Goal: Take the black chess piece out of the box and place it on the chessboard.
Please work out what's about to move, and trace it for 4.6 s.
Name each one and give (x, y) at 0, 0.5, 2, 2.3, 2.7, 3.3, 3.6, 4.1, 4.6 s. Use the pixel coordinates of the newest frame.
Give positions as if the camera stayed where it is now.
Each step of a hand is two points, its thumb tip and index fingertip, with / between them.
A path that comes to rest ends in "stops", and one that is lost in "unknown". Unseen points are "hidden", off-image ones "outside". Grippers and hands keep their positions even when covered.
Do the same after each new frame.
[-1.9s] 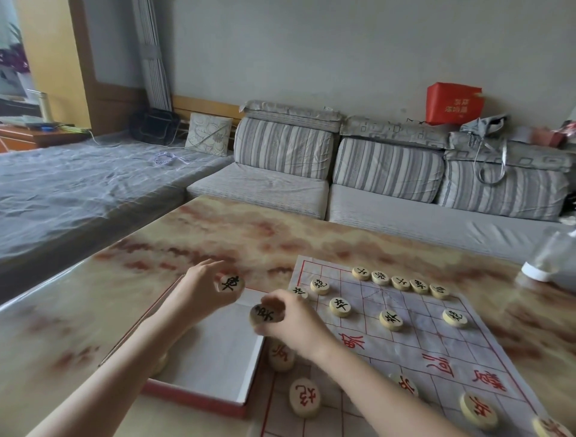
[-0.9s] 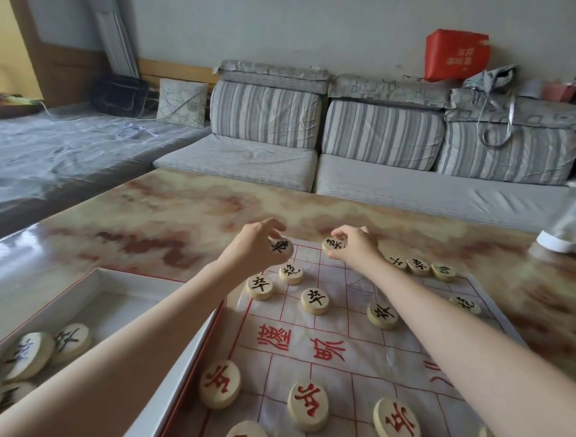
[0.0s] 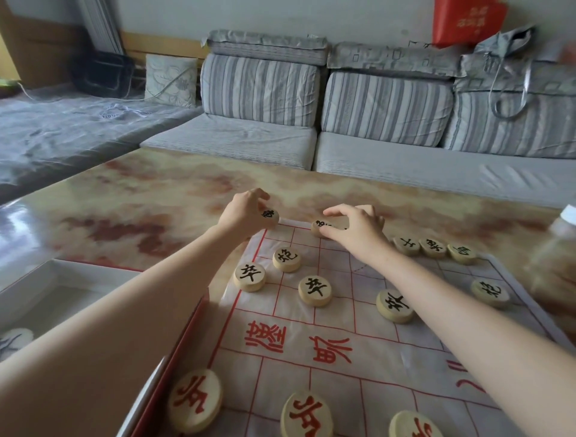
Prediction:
black soldier chess piece: hidden hidden outside outside (102, 322) (391, 316) (460, 308) (470, 312) (471, 315)
black soldier chess piece: (11, 345) (11, 345) (25, 345) (62, 331) (196, 328) (481, 327) (548, 324) (549, 330) (551, 331)
left hand: (279, 218)/(269, 198) (261, 220)/(255, 203) outside outside/(4, 307) (123, 354)/(127, 293) (412, 332)/(401, 297) (482, 323)/(461, 284) (483, 325)/(468, 284) (496, 323)/(473, 276)
right hand: (319, 222)/(323, 207) (312, 230)/(311, 212) (5, 364)/(32, 318) (49, 363)/(70, 303) (178, 360)/(198, 295) (471, 352)/(464, 300) (547, 355)/(543, 316) (535, 351)/(542, 320) (542, 348)/(549, 311)

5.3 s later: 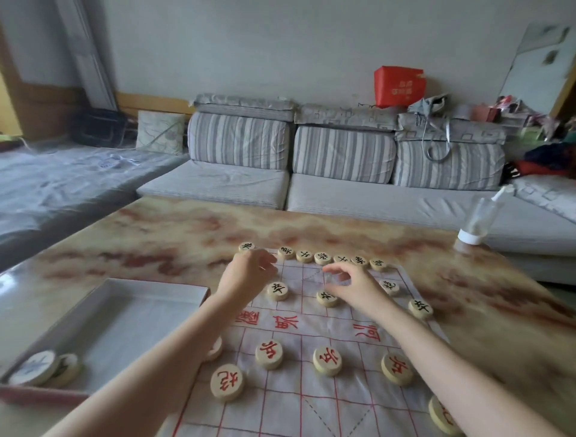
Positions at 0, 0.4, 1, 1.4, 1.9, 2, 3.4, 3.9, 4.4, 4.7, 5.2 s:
black chariot chess piece: (33, 368) (35, 366) (37, 363) (39, 361) (57, 338) (68, 330) (216, 273) (309, 267) (387, 258) (404, 259) (398, 265)
black horse chess piece: (63, 369) (63, 369) (63, 369) (84, 360) (117, 346) (134, 330) (268, 250) stops
left hand: (274, 267)/(276, 260) (148, 280)/(152, 272) (52, 373)/(57, 351) (55, 370)/(65, 343) (73, 347)/(82, 320) (87, 339)/(92, 312) (226, 281)/(225, 266) (318, 274)/(316, 258) (392, 261)/(390, 253) (409, 267)/(407, 255) (410, 273)/(402, 255)
right hand: (323, 284)/(320, 266) (216, 286)/(219, 267) (48, 383)/(67, 342) (77, 371)/(86, 349) (105, 365)/(115, 329) (123, 347)/(133, 311) (260, 254)/(270, 241) (384, 263)/(383, 257) (442, 304)/(439, 300) stops

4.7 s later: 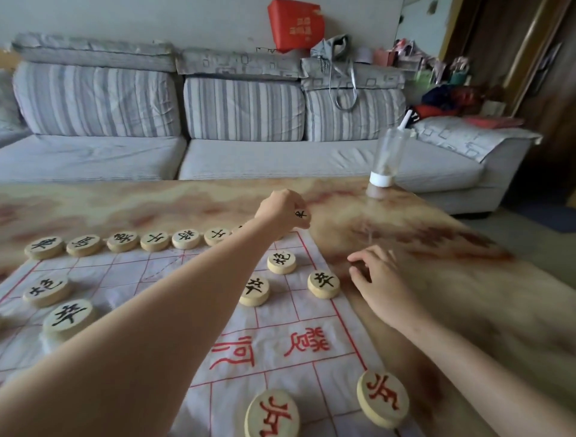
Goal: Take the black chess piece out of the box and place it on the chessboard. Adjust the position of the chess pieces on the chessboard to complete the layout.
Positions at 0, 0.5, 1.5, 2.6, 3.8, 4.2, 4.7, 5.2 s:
black chariot chess piece: (301, 216) (297, 226) (290, 234) stops
left hand: (308, 226)/(305, 210) (312, 234)/(302, 211) outside unknown
right hand: (352, 264)/(348, 257) (352, 264)/(347, 258) outside/(35, 413) unknown

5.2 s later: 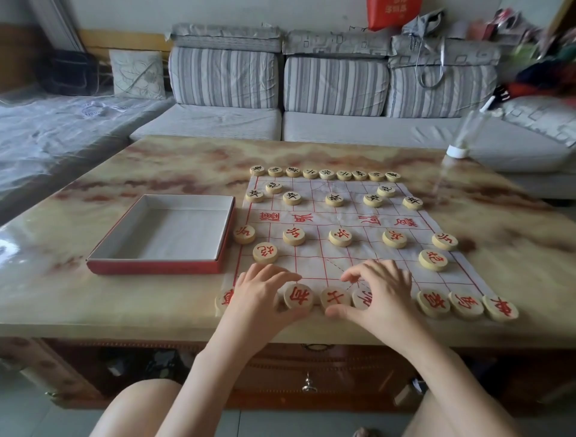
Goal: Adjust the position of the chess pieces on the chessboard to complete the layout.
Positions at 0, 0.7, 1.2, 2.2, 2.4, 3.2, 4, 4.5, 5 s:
red elephant chess piece: (299, 296) (297, 297) (298, 299) (296, 300) (296, 299) (285, 299) stops
left hand: (315, 310)/(303, 275) (313, 307)/(304, 269) (309, 311)/(311, 270) (313, 309)/(304, 278) (314, 310)/(306, 276) (374, 300)/(391, 271) (374, 308)/(377, 279) (381, 313)/(367, 276) (385, 313)/(373, 287)
right hand: (324, 314)/(337, 282) (326, 316)/(333, 270) (334, 306)/(329, 270) (323, 310)/(325, 275) (323, 310)/(326, 272) (386, 312)/(398, 286) (388, 314)/(391, 285) (389, 316)/(389, 281) (393, 314)/(387, 282)

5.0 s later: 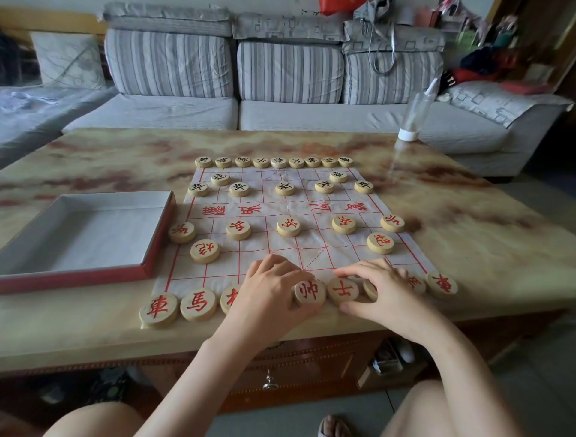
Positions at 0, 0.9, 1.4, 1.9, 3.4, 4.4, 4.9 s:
red elephant chess piece: (370, 288) (383, 286) (382, 286) (380, 285) (376, 286) hidden hidden
left hand: (326, 304)/(317, 278) (394, 291)/(395, 263) (406, 297)/(383, 265) (377, 296)/(386, 270) (400, 296)/(378, 263) (425, 291)/(407, 262) (431, 292)/(406, 267)
right hand: (338, 303)/(331, 271) (395, 293)/(406, 271) (409, 290)/(403, 261) (405, 291)/(401, 262) (404, 289)/(405, 261) (424, 290)/(438, 264) (425, 291)/(433, 261)

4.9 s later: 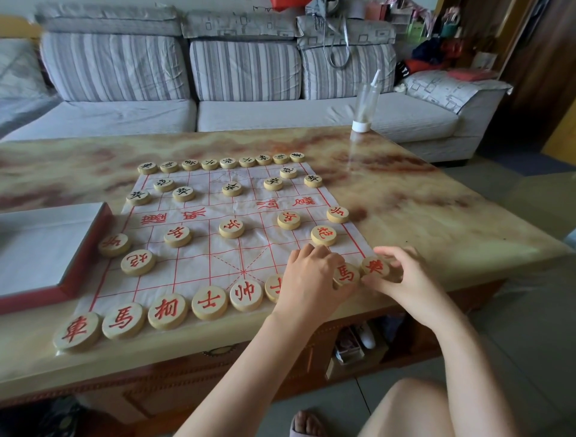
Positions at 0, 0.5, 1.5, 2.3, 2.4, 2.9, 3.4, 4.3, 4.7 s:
left hand: (364, 279)/(343, 257) (360, 281)/(341, 254) (312, 241)/(317, 222) (334, 241)/(329, 219) (341, 242)/(329, 219) (339, 242)/(326, 222) (338, 241)/(324, 222) (337, 242)/(324, 225) (336, 239)/(322, 216)
right hand: (362, 278)/(370, 248) (366, 282)/(369, 250) (349, 211)/(356, 198) (338, 221)/(339, 202) (332, 217)/(342, 196) (340, 225)/(335, 200) (331, 227)/(336, 207) (333, 228)/(335, 208) (331, 220)/(338, 199)

